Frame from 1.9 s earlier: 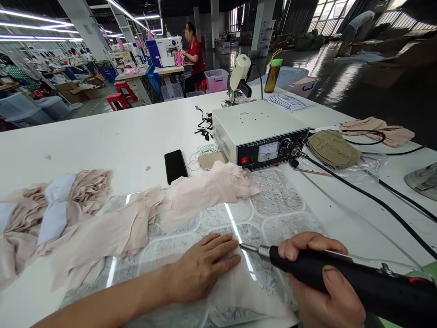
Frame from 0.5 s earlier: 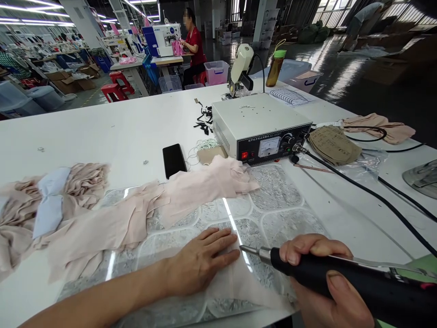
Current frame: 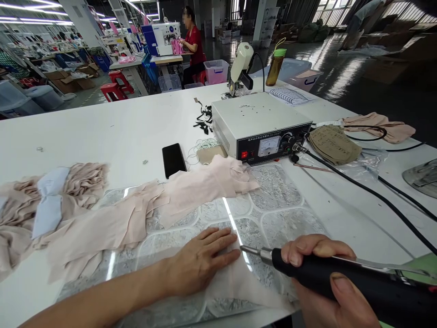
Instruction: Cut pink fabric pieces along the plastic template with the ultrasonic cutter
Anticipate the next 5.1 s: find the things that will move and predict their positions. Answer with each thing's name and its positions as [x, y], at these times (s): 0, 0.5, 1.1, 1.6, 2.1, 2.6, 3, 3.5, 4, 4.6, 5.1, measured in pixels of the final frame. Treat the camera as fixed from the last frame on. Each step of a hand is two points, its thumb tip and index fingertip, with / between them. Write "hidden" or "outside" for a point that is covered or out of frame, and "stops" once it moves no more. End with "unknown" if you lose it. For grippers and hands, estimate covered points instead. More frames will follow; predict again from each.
black handheld ultrasonic cutter: [350, 283] [350, 285] [369, 296] [361, 294] [363, 296] outside outside outside outside outside outside
thin pink fabric piece: [227, 281] [227, 281] [227, 281] [227, 281] [227, 281] [227, 281] [212, 272] [210, 272] [203, 268] [203, 268] [198, 259]
left hand: [223, 263]/[240, 253] [222, 263]/[241, 253] [220, 263]/[243, 261] [219, 264]/[245, 263] [219, 265]/[245, 262] [217, 261]/[245, 261] [230, 280]/[250, 273] [237, 287]/[253, 278] [237, 289]/[252, 280] [237, 289]/[255, 281] [218, 286]/[236, 276]
right hand: [335, 269]/[322, 259] [329, 268]/[320, 265] [358, 285]/[341, 271] [348, 285]/[331, 270] [340, 281]/[325, 274] [388, 317]/[362, 296] outside/[369, 309] outside/[371, 312] [389, 322]/[364, 298] [361, 304]/[346, 292] outside

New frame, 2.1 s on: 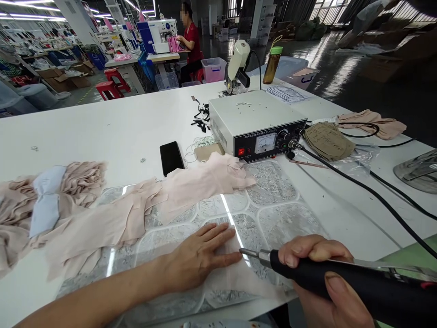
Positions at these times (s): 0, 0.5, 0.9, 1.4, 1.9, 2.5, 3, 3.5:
black handheld ultrasonic cutter: [348, 280] [394, 314] outside outside [403, 322] [390, 314] outside outside
thin pink fabric piece: [223, 275] [223, 275] [210, 265] [208, 265] [201, 261] [201, 261] [195, 254] [195, 257]
left hand: [216, 259]/[242, 256] [214, 256]/[242, 255] [227, 273]/[246, 265] [234, 279]/[249, 270] [233, 281]/[249, 272] [234, 281]/[251, 273] [215, 278]/[233, 269] [221, 291]/[236, 277]
right hand: [329, 267]/[315, 262] [371, 298]/[348, 281] [380, 312]/[355, 292] [383, 315]/[357, 294] [371, 302]/[350, 282] [346, 287]/[334, 277] outside/[377, 317] outside

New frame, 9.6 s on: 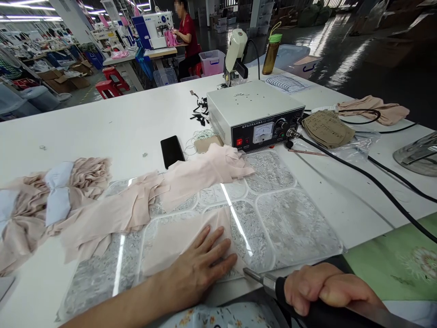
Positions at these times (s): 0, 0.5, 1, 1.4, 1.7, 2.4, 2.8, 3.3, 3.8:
black handheld ultrasonic cutter: hidden hidden [344, 301] [347, 302] [351, 285] [335, 253] [334, 250] [336, 249] [344, 266]

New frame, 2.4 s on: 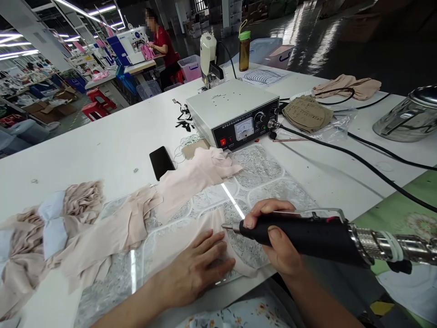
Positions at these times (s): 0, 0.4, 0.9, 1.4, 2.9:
black handheld ultrasonic cutter: [313, 238] [310, 235] [312, 234] [321, 249] [317, 259]
right hand: [271, 226]/[266, 214] [270, 223]/[265, 211] [277, 223]/[270, 212] [301, 244]/[287, 232] [295, 251]/[283, 243]

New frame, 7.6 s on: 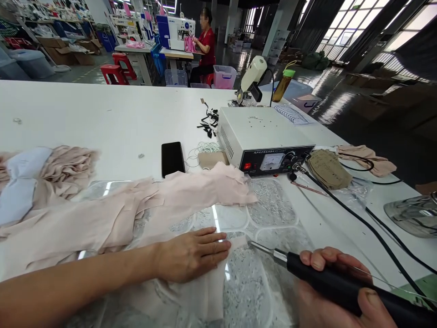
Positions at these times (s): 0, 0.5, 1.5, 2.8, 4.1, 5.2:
black handheld ultrasonic cutter: [350, 292] [345, 292] [341, 282] [330, 280] [345, 297] outside
thin pink fabric piece: [184, 282] [184, 282] [184, 282] [178, 284] [175, 289] [177, 258]
left hand: [217, 265]/[232, 259] [217, 265]/[231, 259] [217, 266]/[229, 257] [218, 266]/[229, 257] [217, 266]/[229, 258] [212, 278]/[222, 268]
right hand: [359, 289]/[343, 267] [352, 288]/[337, 266] [333, 272]/[327, 263] [320, 272]/[312, 261] [327, 282]/[320, 269] outside/[374, 325]

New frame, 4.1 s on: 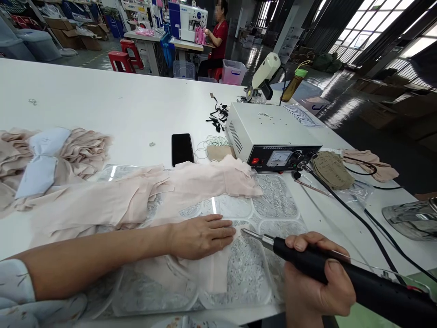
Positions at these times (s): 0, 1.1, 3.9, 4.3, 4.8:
black handheld ultrasonic cutter: [341, 274] outside outside outside outside
thin pink fabric piece: [186, 262] [188, 236] [187, 231] stops
left hand: [223, 247]/[234, 242] [219, 256]/[228, 249] [231, 294]/[250, 272] [234, 297]/[251, 272] [236, 297]/[251, 272]
right hand: [326, 262]/[320, 251] [371, 314]/[365, 296] outside/[369, 319] [353, 317]/[356, 315] [351, 309]/[356, 309]

